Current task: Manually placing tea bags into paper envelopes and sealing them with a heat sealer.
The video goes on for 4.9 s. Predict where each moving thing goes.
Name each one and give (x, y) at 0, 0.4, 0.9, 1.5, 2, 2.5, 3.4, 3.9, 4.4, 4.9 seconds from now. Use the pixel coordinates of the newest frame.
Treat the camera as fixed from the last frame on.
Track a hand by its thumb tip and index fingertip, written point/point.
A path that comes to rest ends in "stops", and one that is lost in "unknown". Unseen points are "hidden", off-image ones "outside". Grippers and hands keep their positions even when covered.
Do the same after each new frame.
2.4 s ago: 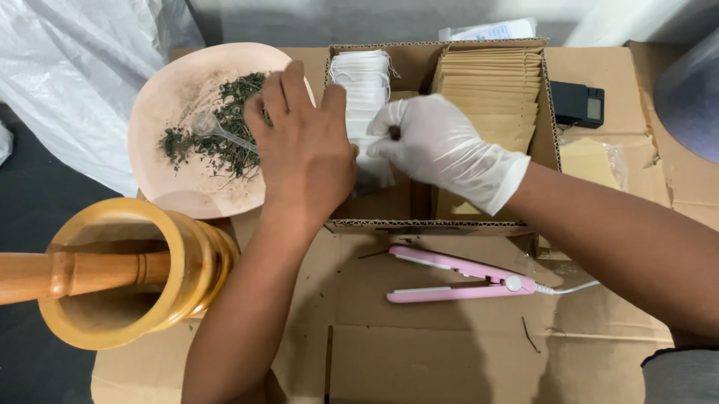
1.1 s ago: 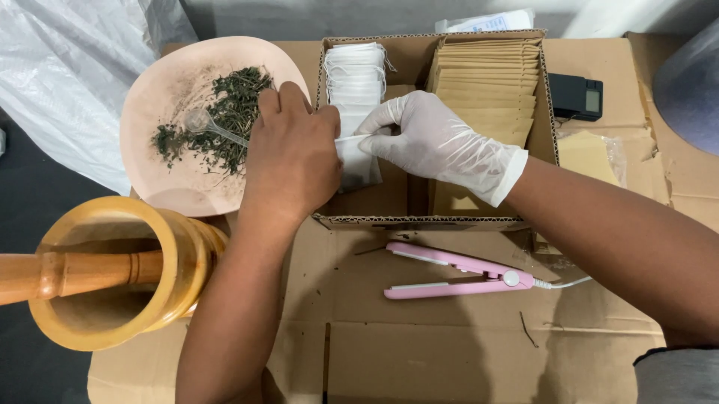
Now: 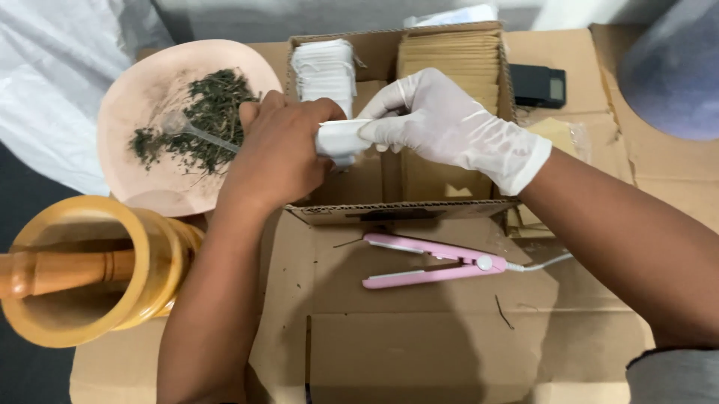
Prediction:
white filled tea bag: (342, 139) (346, 109) (409, 113) (413, 148) (412, 146) (401, 142) (384, 152) stops
pink mini heat sealer: (436, 261) (436, 261) (436, 261) (436, 261) (438, 263) (551, 125) (443, 121) (435, 132) stops
left hand: (313, 160)/(337, 136) (322, 150)/(318, 130) (308, 138)/(325, 114) (392, 176)/(401, 168) (378, 165)/(384, 164) (369, 157)/(349, 171) (362, 160)/(351, 169) (362, 161)/(363, 159) (366, 161)/(360, 160) (362, 159)/(350, 166)
right hand: (365, 133)/(358, 137) (370, 95)/(363, 84) (432, 98)/(432, 34) (449, 141)/(447, 92) (431, 294)/(429, 231) (520, 150)/(499, 73) (413, 142)/(440, 87) (400, 155)/(426, 104) (404, 151)/(425, 107) (404, 146)/(427, 98)

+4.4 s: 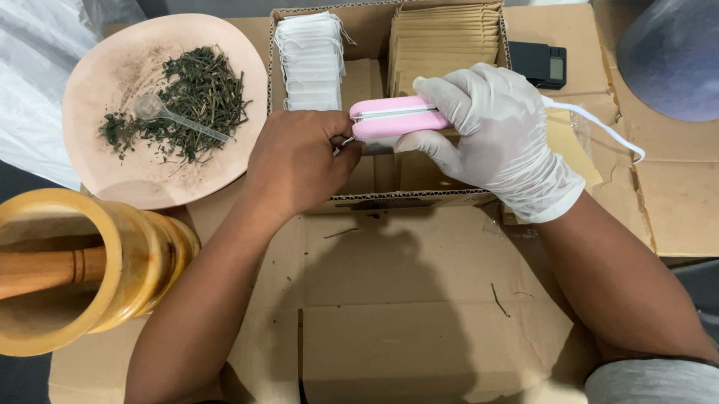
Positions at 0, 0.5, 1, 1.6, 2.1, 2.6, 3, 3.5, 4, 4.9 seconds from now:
white filled tea bag: (379, 145) (378, 143) (378, 144) (378, 144) (386, 142) (386, 144) (373, 134) (369, 134) (366, 135) (371, 149)
left hand: (358, 147)/(351, 146) (353, 144)/(340, 152) (354, 147)/(337, 153) (355, 146)/(351, 145) (387, 148)/(383, 105) (387, 150)/(385, 117) (366, 133)/(366, 111) (377, 159)/(363, 82) (376, 156)/(356, 123) (379, 164)/(369, 104)
right hand: (398, 135)/(420, 87) (398, 130)/(423, 76) (400, 131)/(421, 82) (398, 133)/(422, 83) (397, 139)/(424, 85) (393, 141)/(420, 88) (399, 128)/(416, 65) (406, 130)/(437, 109) (407, 128)/(443, 113) (405, 138)/(432, 119)

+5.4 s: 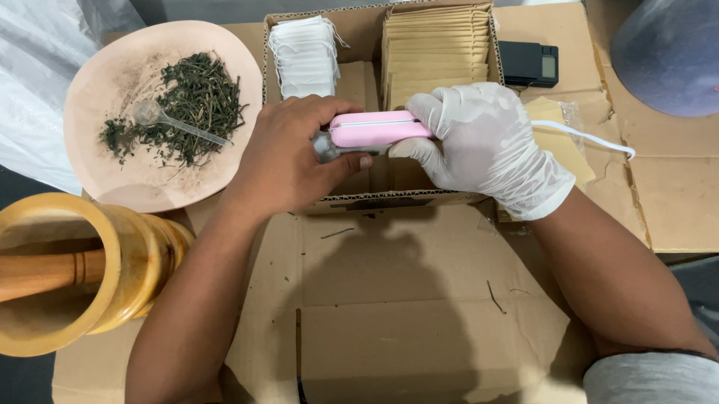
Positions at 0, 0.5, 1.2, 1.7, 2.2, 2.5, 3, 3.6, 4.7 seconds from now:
left hand: (371, 162)/(362, 115) (371, 161)/(361, 119) (373, 154)/(363, 119) (372, 149)/(353, 130) (373, 151)/(358, 134) (355, 155)/(354, 101) (356, 151)/(354, 101) (347, 147)/(353, 102) (356, 150)/(357, 112)

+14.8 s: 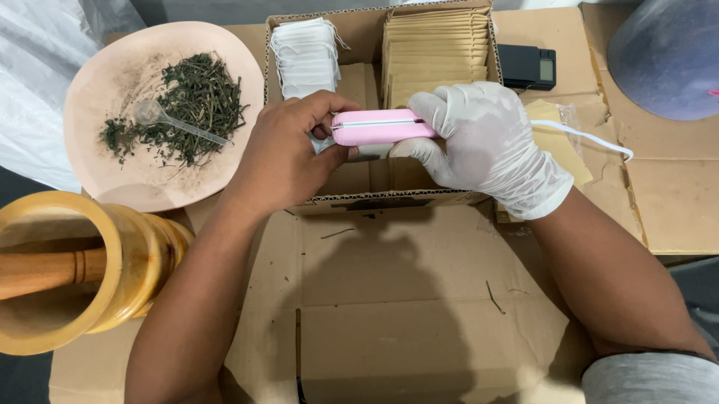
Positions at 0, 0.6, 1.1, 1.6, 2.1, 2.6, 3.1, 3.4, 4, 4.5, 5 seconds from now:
white filled tea bag: (370, 151) (365, 134) (371, 140) (365, 139) (358, 112) (377, 104) (367, 104) (372, 107) (383, 102) (408, 92) (408, 92)
pink mini heat sealer: (413, 125) (476, 126) (435, 257) stops
left hand: (356, 151)/(361, 116) (353, 146)/(351, 128) (352, 143)/(347, 138) (346, 143)/(345, 104) (341, 130)/(314, 58) (349, 142)/(344, 94) (353, 144)/(343, 102) (353, 146)/(344, 104) (394, 169)/(381, 108) (527, 201)/(495, 184) (597, 146)/(588, 143)
right hand: (396, 140)/(432, 124) (444, 172)/(461, 102) (415, 297)/(436, 248) (399, 140)/(384, 136) (369, 120)/(363, 107) (387, 110)/(379, 99) (368, 115)/(360, 98) (372, 104)/(364, 94) (427, 142)/(407, 124) (626, 127)/(590, 87) (603, 145)/(585, 103)

